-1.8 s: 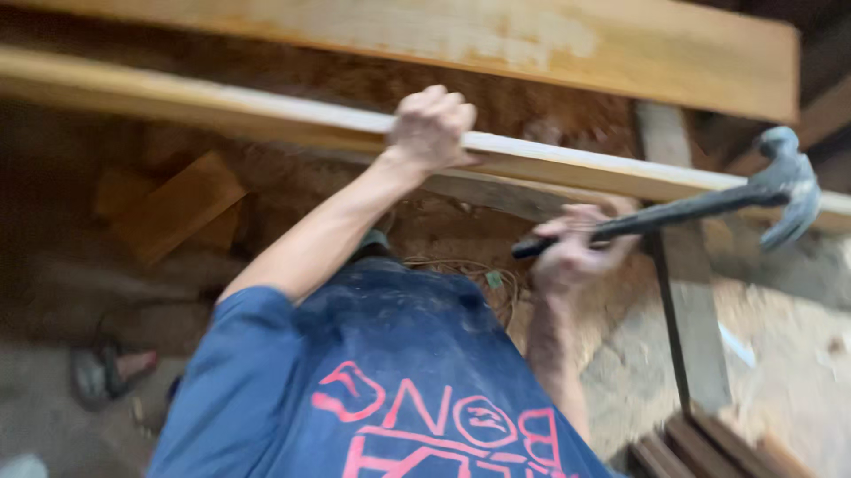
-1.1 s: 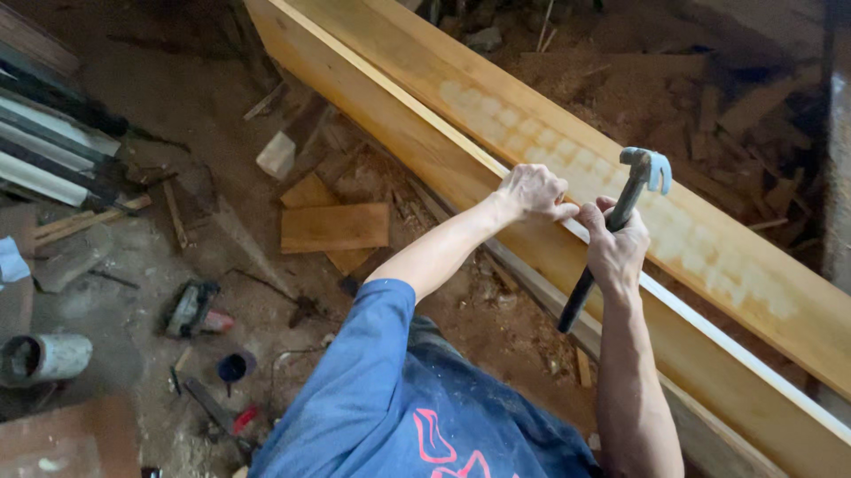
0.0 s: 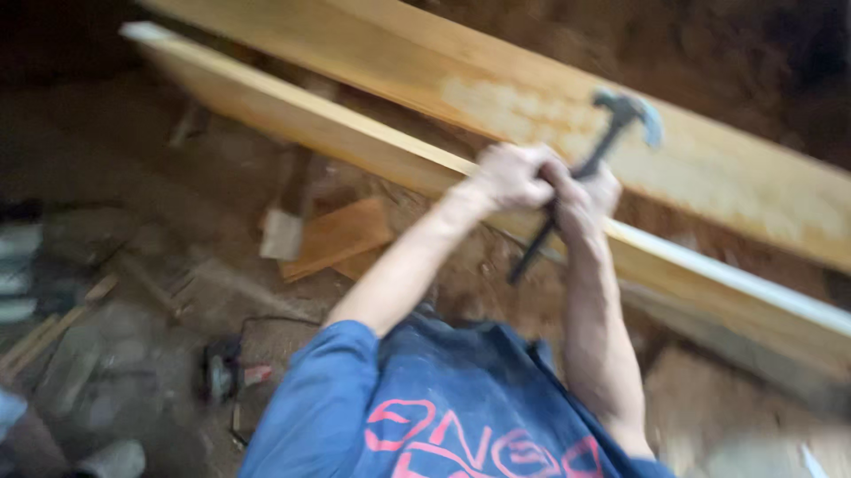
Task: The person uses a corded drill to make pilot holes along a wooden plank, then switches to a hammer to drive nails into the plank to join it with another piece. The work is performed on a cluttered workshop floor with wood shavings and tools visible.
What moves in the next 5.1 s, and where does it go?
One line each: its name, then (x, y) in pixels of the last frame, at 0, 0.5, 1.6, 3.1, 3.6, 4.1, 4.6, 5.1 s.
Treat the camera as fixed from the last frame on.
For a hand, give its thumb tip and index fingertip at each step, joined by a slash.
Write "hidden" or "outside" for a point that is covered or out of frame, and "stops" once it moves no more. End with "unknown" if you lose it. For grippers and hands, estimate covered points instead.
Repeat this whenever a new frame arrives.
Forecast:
claw hammer with black handle: (585, 173) (567, 181) (564, 205) (412, 163) (340, 138) (308, 137) (281, 128) (176, 114)
small metal nail: hidden (535, 162) (529, 177) (260, 91) (157, 55) (160, 85) (158, 88) (166, 92)
left hand: (548, 187)/(558, 169) (535, 165)/(535, 160) (524, 180)/(520, 177) (250, 97)/(249, 109) (160, 68)/(169, 71) (164, 89)/(165, 88) (161, 94)/(164, 89) (168, 98)/(166, 91)
right hand: (549, 161)/(563, 177) (549, 158)/(555, 176) (544, 181)/(554, 190) (398, 185)/(413, 173) (326, 166)/(352, 162) (276, 149)/(310, 146) (244, 119)/(264, 119) (151, 114)/(149, 73)

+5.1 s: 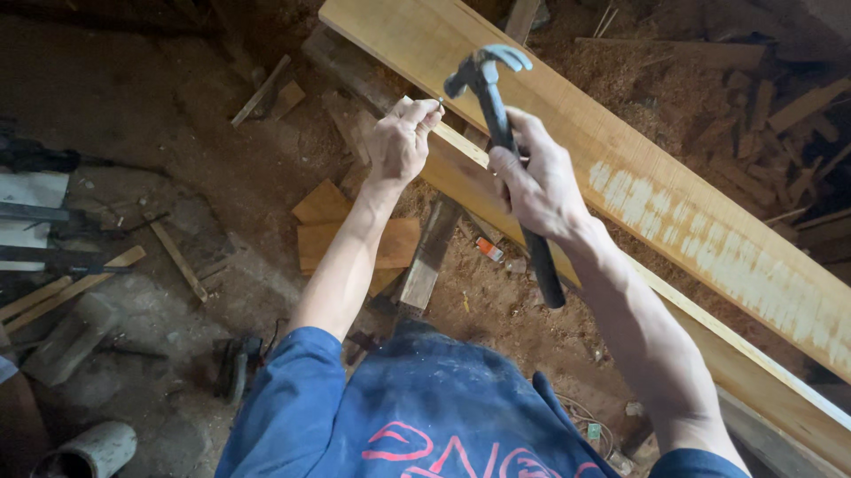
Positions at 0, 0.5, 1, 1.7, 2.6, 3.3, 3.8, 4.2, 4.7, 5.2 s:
claw hammer with black handle: (509, 159) (506, 154) (506, 159) (537, 111) (508, 196) (494, 168) (497, 166) (503, 164) (530, 191) (539, 134)
left hand: (438, 111)/(437, 104) (439, 111)/(440, 105) (438, 112)/(441, 105) (440, 109)/(442, 104) (436, 105)/(428, 110) (441, 103)/(435, 105) (443, 104)/(438, 104) (445, 105)/(439, 103) (462, 138)/(445, 98) (451, 116)/(448, 112)
right hand: (494, 153)/(500, 113) (492, 140)/(504, 94) (491, 147)/(501, 103) (512, 128)/(521, 87) (495, 177)/(503, 141) (478, 142)/(480, 115) (483, 125)/(486, 95) (489, 132)/(501, 97) (512, 176)/(523, 135) (525, 132)/(544, 84)

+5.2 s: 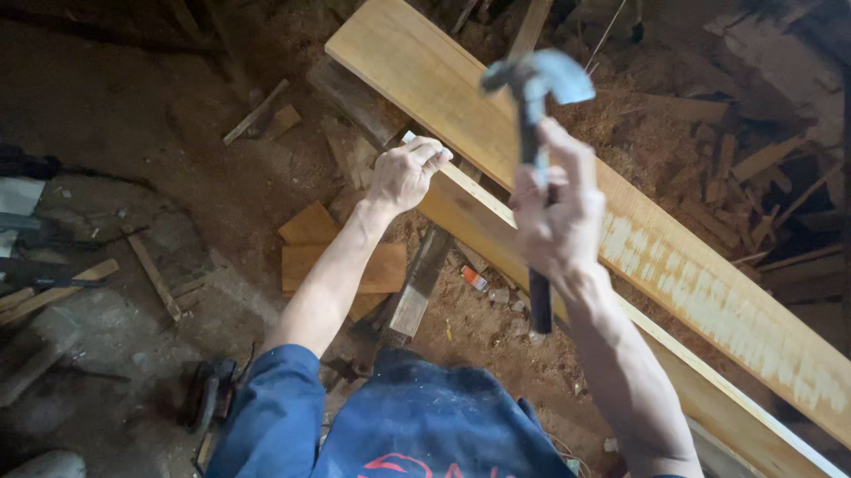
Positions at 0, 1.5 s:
claw hammer with black handle: (535, 179) (503, 219)
right hand: (522, 176)/(542, 136) (489, 208)/(502, 172)

